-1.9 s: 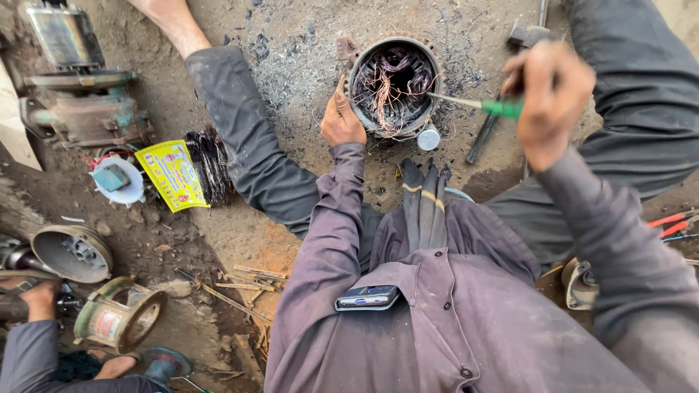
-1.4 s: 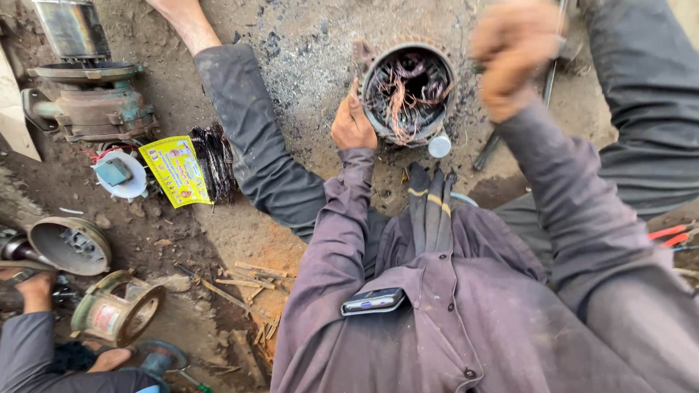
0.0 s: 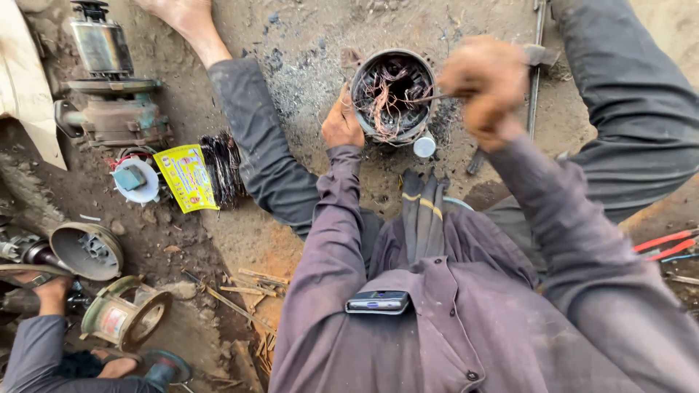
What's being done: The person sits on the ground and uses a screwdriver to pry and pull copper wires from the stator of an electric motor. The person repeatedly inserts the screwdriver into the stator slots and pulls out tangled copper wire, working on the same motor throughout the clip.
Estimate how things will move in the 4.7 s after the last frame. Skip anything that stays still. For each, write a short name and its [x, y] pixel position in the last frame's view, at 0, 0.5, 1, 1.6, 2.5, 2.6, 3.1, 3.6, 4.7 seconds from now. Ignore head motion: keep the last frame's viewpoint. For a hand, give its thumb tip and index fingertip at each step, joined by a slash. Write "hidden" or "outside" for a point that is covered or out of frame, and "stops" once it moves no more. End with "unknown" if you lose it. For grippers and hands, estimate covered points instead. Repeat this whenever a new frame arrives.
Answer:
green-handled screwdriver: [446, 96] [481, 124] [465, 116] [470, 121] [458, 121] [462, 120] [464, 137] [472, 119] [473, 143]
motor stator with copper windings: [394, 96] [387, 103] [386, 110] [390, 106] [400, 101] [401, 100] [402, 100] stops
left hand: [339, 97]/[337, 86] [337, 106]/[334, 96] [337, 112]/[334, 103] [339, 110]/[337, 100] [348, 105]/[347, 93] [348, 105]/[348, 93] [351, 103]/[352, 91] [352, 102]/[352, 88] [356, 86]/[356, 72]
right hand: [485, 66]/[463, 87] [529, 125]/[515, 147] [501, 119]/[488, 141] [505, 126]/[490, 148] [484, 116]/[479, 133] [481, 119]/[474, 117] [475, 146]/[481, 149] [494, 122]/[501, 122] [474, 158]/[485, 149]

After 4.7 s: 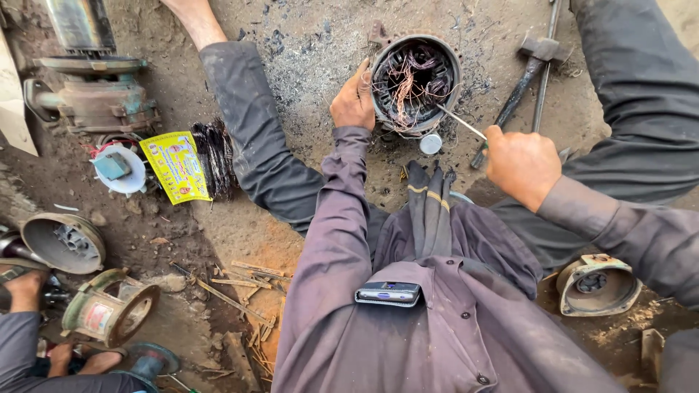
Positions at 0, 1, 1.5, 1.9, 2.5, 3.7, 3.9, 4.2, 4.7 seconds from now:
green-handled screwdriver: [484, 138] [470, 130] [467, 140] [488, 129] [472, 129] hidden hidden [521, 121] [510, 157]
motor stator with copper windings: [414, 84] [415, 78] [416, 77] [414, 77] [414, 80] [387, 67] [398, 65] [423, 70] [420, 76]
left hand: [364, 73]/[363, 58] [367, 51]/[368, 36] [366, 56]/[367, 40] [363, 55]/[364, 41] [363, 62]/[366, 47] [329, 56]/[333, 54] [344, 60]/[346, 60] [374, 51]/[372, 49] [406, 116]/[376, 87]
right hand: [484, 152]/[496, 144] [467, 147]/[485, 139] [463, 152]/[477, 152] [487, 146]/[498, 139] [467, 144]/[471, 126] [286, 69]/[296, 72] [359, 63]/[356, 65] [592, 100]/[568, 118] [613, 144]/[569, 161]

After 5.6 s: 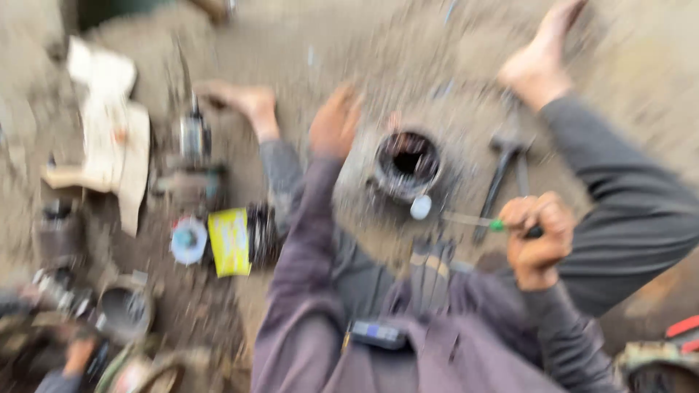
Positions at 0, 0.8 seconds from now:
green-handled screwdriver: [491, 224] [481, 243]
left hand: [361, 108]/[352, 90] [348, 270]/[345, 232]
right hand: [550, 209]/[536, 225] [541, 223]/[523, 232]

